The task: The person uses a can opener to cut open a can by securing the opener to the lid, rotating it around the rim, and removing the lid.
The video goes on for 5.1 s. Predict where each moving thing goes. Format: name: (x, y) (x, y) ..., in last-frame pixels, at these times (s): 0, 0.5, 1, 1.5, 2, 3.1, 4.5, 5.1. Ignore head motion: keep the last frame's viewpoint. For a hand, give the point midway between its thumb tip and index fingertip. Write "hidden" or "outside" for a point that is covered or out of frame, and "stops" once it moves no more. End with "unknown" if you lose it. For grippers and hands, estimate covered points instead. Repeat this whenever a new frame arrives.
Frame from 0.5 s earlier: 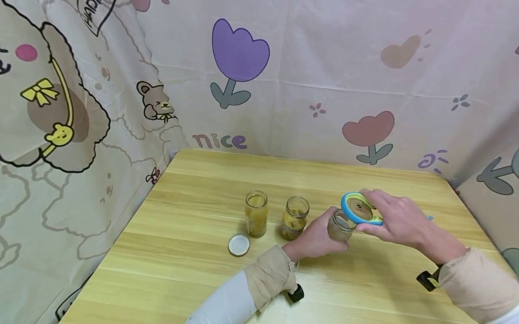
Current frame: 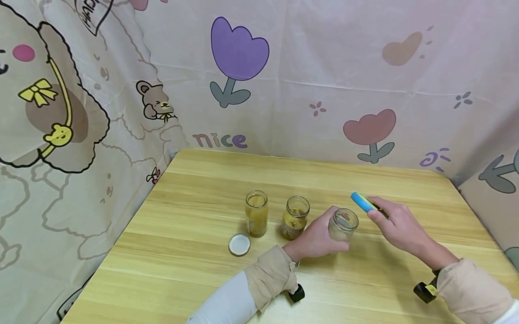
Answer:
blue and yellow jar opener: (372, 211) (385, 234) (383, 256) (389, 278) (391, 281) (389, 279) (390, 286) (390, 290)
gold jar lid with white inside: (366, 208) (370, 208) (369, 228) (369, 253) (364, 259) (360, 259) (354, 245) (354, 245)
right hand: (363, 207) (372, 210) (371, 230) (368, 257) (363, 262) (361, 265) (361, 270) (363, 276)

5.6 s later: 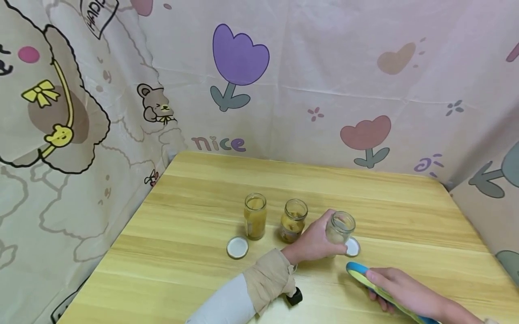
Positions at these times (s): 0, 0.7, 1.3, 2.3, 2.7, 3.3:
blue and yellow jar opener: (382, 290) (373, 294) (391, 287) (405, 275) stops
right hand: (366, 286) (354, 290) (374, 286) (387, 272) stops

